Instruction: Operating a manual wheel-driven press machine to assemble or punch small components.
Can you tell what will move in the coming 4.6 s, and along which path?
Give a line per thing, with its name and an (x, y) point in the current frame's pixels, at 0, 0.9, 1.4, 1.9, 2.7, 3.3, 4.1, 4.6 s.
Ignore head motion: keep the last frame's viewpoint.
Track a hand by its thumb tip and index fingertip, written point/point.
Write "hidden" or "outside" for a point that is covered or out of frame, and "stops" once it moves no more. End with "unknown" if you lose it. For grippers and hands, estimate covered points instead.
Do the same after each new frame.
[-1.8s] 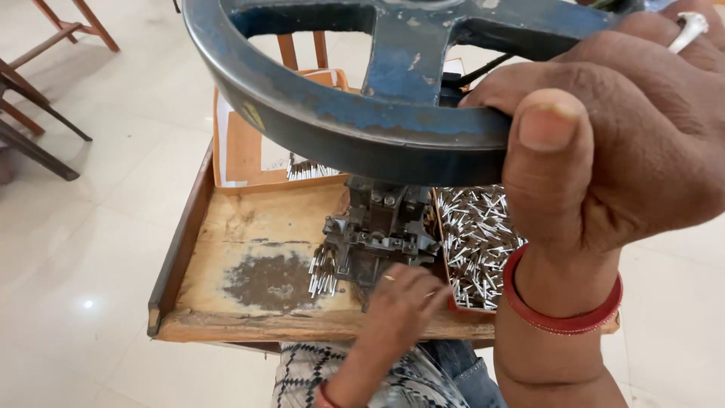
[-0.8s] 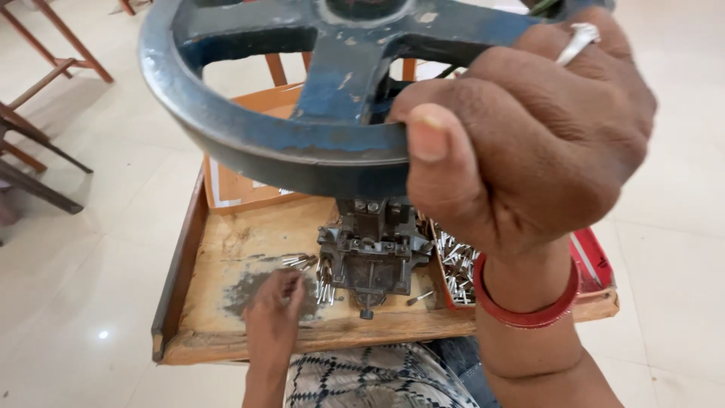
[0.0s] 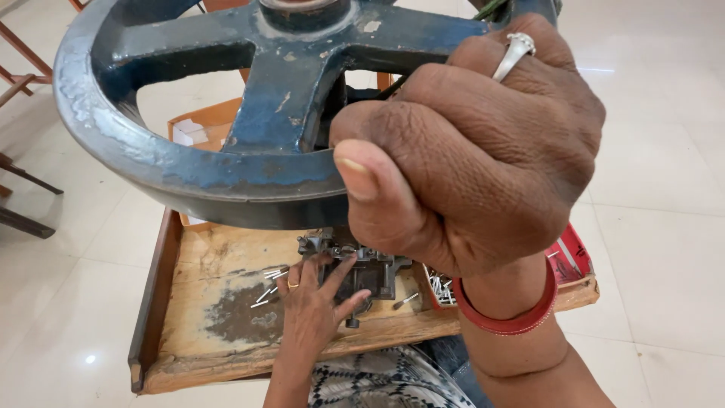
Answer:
blue metal press wheel: (292, 70) (261, 89) (273, 82) (268, 87) (288, 75) (280, 73) (268, 91) (269, 81)
left hand: (367, 292)/(352, 255) (398, 282)/(393, 273) (256, 286)/(252, 284) (249, 297)/(249, 295) (370, 284)/(339, 253) (355, 282)/(343, 252) (272, 300)/(266, 302) (312, 288)/(309, 281)
right hand: (360, 131)/(358, 129) (404, 144)/(373, 117) (379, 138)/(367, 116) (359, 136)/(356, 117) (341, 141)/(346, 128) (49, 148)/(160, 161) (381, 158)/(369, 119) (361, 146)/(359, 121)

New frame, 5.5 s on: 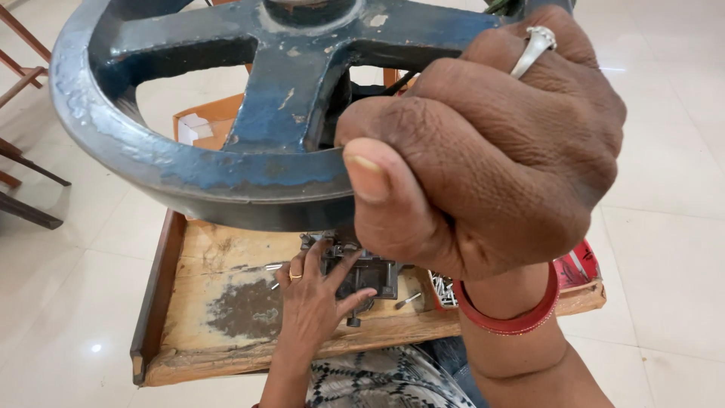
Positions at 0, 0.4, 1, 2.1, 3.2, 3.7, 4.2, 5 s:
blue metal press wheel: (297, 70) (282, 62) (254, 75) (288, 66) (300, 68) (279, 62) (283, 66) (289, 60)
left hand: (372, 293)/(351, 253) (357, 290)/(354, 265) (418, 280)/(411, 256) (349, 266)/(343, 263) (367, 290)/(353, 257) (351, 274)/(335, 249) (387, 272)/(367, 287) (351, 263)/(346, 259)
right hand: (378, 127)/(363, 116) (89, 157)/(217, 195) (443, 145)/(383, 109) (372, 116)/(354, 116) (365, 137)/(362, 126) (143, 193)/(221, 163) (405, 130)/(388, 103) (381, 118)/(364, 107)

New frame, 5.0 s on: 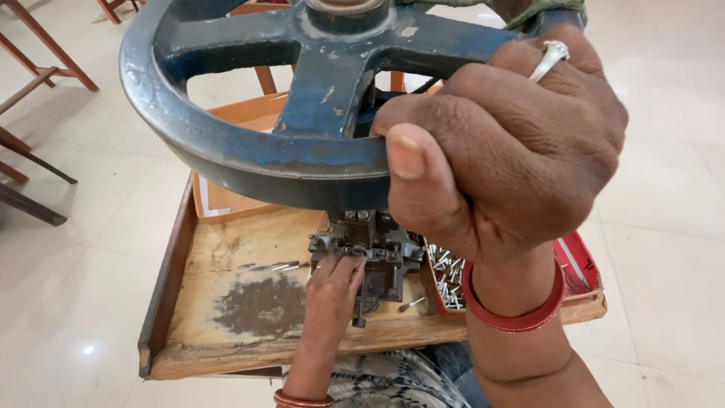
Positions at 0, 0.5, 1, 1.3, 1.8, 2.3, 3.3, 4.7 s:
blue metal press wheel: (338, 68) (347, 70) (336, 66) (327, 75) (312, 76) (329, 72) (339, 65) (324, 80)
left hand: (360, 265)/(356, 261) (381, 293)/(362, 253) (360, 281)/(363, 258) (379, 269)/(386, 255) (267, 272)/(266, 269) (353, 271)/(348, 265) (375, 291)/(363, 255) (284, 278)/(279, 272)
right hand: (417, 119)/(397, 111) (391, 136)/(388, 121) (149, 157)/(230, 157) (460, 134)/(424, 125) (414, 139)/(394, 117) (421, 122)/(397, 111) (420, 113)/(399, 112) (440, 138)/(409, 117)

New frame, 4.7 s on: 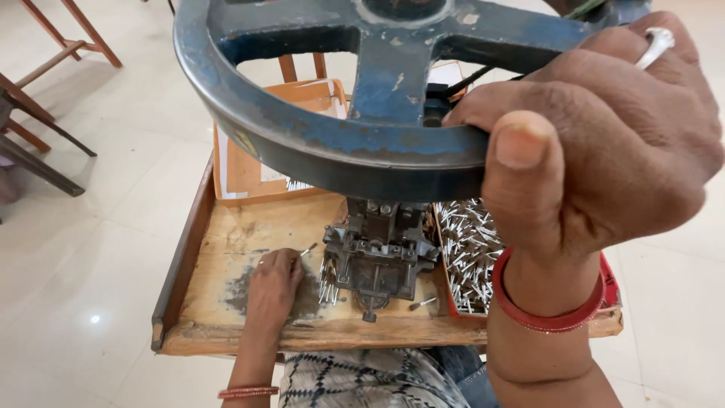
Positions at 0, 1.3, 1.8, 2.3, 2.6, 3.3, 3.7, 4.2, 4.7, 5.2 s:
blue metal press wheel: (397, 61) (441, 42) (403, 64) (392, 64) (388, 64) (372, 66) (412, 56) (434, 55) (431, 56) (402, 60)
bunch of small metal pins: (328, 284) (328, 284) (328, 284) (318, 288) (314, 263) (274, 270) (296, 269) stops
left hand: (301, 264)/(296, 258) (385, 280)/(380, 252) (422, 279)/(434, 264) (338, 298)/(317, 261) (325, 279)/(324, 263) (262, 275)/(261, 272) (337, 269)/(333, 263) (402, 280)/(380, 241) (397, 281)/(386, 248) (401, 266)/(409, 251)
right hand: (522, 130)/(476, 108) (336, 117)/(382, 136) (595, 120)/(502, 113) (560, 129)/(495, 116) unknown

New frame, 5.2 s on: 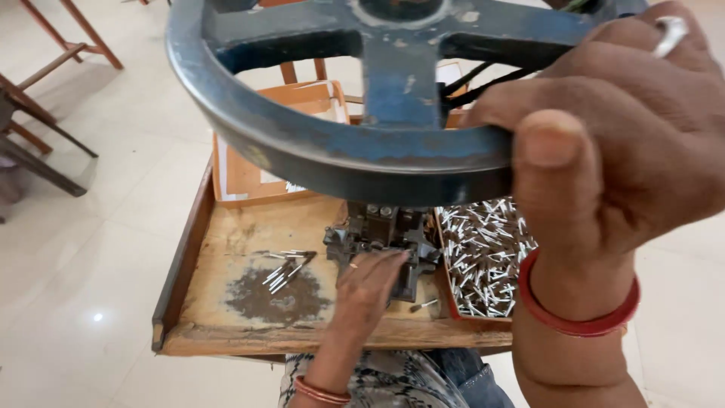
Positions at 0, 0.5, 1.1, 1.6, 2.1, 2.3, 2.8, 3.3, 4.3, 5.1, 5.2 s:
blue metal press wheel: (401, 63) (388, 65) (428, 55) (429, 61) (410, 55) (402, 55) (383, 72) (418, 66) (433, 56) (387, 76) (382, 79)
left hand: (403, 266)/(410, 252) (271, 262)/(272, 257) (387, 258)/(380, 254) (397, 292)/(387, 255) (385, 276)/(386, 246) (388, 265)/(390, 249) (304, 263)/(297, 269) (341, 271)/(337, 267) (396, 279)/(387, 252) (371, 269)/(355, 281) (305, 268)/(295, 274)
right hand: (508, 124)/(480, 111) (507, 155)/(476, 121) (480, 115)/(464, 115) (459, 136)/(458, 113) (278, 142)/(327, 137) (482, 126)/(465, 116) (508, 146)/(473, 122) (503, 122)/(473, 107) (297, 121)/(354, 158) (524, 147)/(471, 116) (500, 152)/(466, 118)

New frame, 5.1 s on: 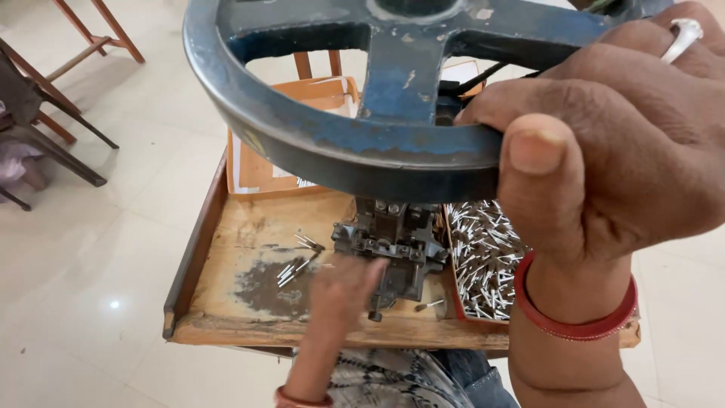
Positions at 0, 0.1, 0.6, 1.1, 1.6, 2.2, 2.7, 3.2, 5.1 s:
blue metal press wheel: (408, 61) (402, 64) (440, 56) (453, 49) (470, 35) (423, 47) (417, 51) (398, 73) hidden
small metal pin with brown tip: hidden hidden (358, 262) (375, 251) (392, 240) hidden hidden hidden hidden
left hand: (379, 264)/(362, 275) (311, 260)/(302, 266) (353, 269)/(350, 264) (410, 285)/(389, 242) (404, 285)/(394, 244) (392, 262)/(395, 249) (440, 289)/(443, 257) (292, 317)/(279, 276) (271, 271)/(273, 261)
right hand: (560, 142)/(498, 107) (532, 148)/(491, 109) (521, 124)/(494, 104) (500, 120)/(488, 108) (545, 112)/(508, 101) (497, 120)/(484, 123) (520, 125)/(493, 99) (495, 129)/(467, 110) unknown

